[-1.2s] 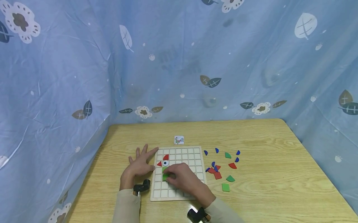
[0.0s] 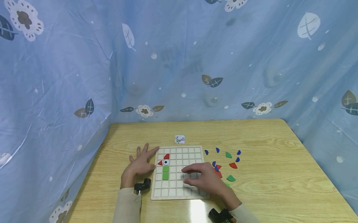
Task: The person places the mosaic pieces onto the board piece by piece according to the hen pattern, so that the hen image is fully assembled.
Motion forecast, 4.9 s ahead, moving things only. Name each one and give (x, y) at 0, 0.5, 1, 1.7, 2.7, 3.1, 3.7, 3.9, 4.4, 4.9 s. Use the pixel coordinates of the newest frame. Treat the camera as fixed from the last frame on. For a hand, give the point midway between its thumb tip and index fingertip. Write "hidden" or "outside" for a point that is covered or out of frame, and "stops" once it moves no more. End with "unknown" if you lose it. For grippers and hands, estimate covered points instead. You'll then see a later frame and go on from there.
dark green quarter-circle tile: (231, 178) (231, 178) (231, 178) (231, 179) (223, 175) (208, 176) (179, 179) (173, 181) (166, 183) (166, 183)
right hand: (184, 178) (214, 175) (231, 178) (233, 180) (225, 176) (210, 177) (181, 180) (173, 182) (165, 186) (164, 186)

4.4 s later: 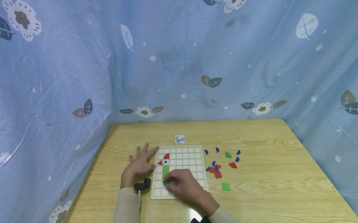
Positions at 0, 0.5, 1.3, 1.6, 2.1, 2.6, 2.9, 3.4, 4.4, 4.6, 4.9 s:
light green square tile: (226, 186) (226, 186) (226, 186) (226, 186) (226, 186) (226, 186) (226, 186) (226, 186) (202, 182) (196, 183) (187, 183)
right hand: (165, 185) (164, 185) (170, 187) (188, 188) (223, 188) (230, 188) (228, 189) (228, 188) (205, 184) (199, 184) (189, 184)

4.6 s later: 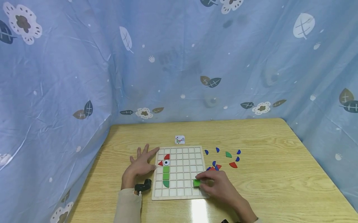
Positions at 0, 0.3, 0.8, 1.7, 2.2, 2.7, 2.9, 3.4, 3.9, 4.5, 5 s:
light green square tile: (196, 183) (187, 183) (176, 183) (173, 184) stops
dark green quarter-circle tile: (229, 154) (229, 154) (229, 154) (229, 154) (229, 154) (228, 153) (228, 155) (221, 160) (221, 162) (221, 164) (202, 179)
right hand: (199, 184) (189, 184) (177, 184) (181, 179) (220, 154) (227, 153) (228, 154) (223, 157) (221, 162) (222, 165) (204, 179)

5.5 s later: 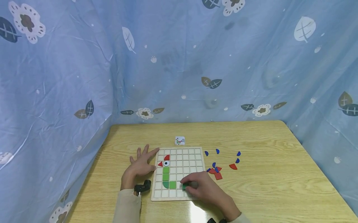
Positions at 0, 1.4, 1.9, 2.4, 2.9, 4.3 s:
red quarter-circle tile: (213, 172) (213, 172) (217, 173) (221, 174) hidden (199, 176)
blue semicircle tile: (216, 170) (216, 170) (220, 168) (223, 167) hidden hidden
right hand: (184, 187) (185, 183) (211, 178) (223, 177) (214, 177) (200, 177)

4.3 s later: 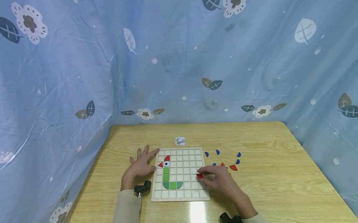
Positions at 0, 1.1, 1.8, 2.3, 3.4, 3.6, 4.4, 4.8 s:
red quarter-circle tile: (200, 177) (174, 176) stops
right hand: (200, 178) (172, 178) (171, 178) (187, 178) (232, 176) (231, 177) (232, 176) (223, 174)

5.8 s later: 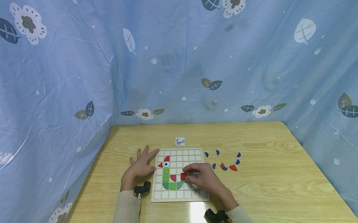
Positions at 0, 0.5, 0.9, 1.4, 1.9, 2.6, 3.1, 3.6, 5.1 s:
red quarter-circle tile: (233, 168) (233, 168) (233, 168) (233, 168) (233, 172) (233, 177) (230, 179) (220, 178) (187, 178)
right hand: (185, 176) (180, 178) (180, 177) (198, 176) (229, 172) (234, 180) (229, 180) (218, 179) (187, 176)

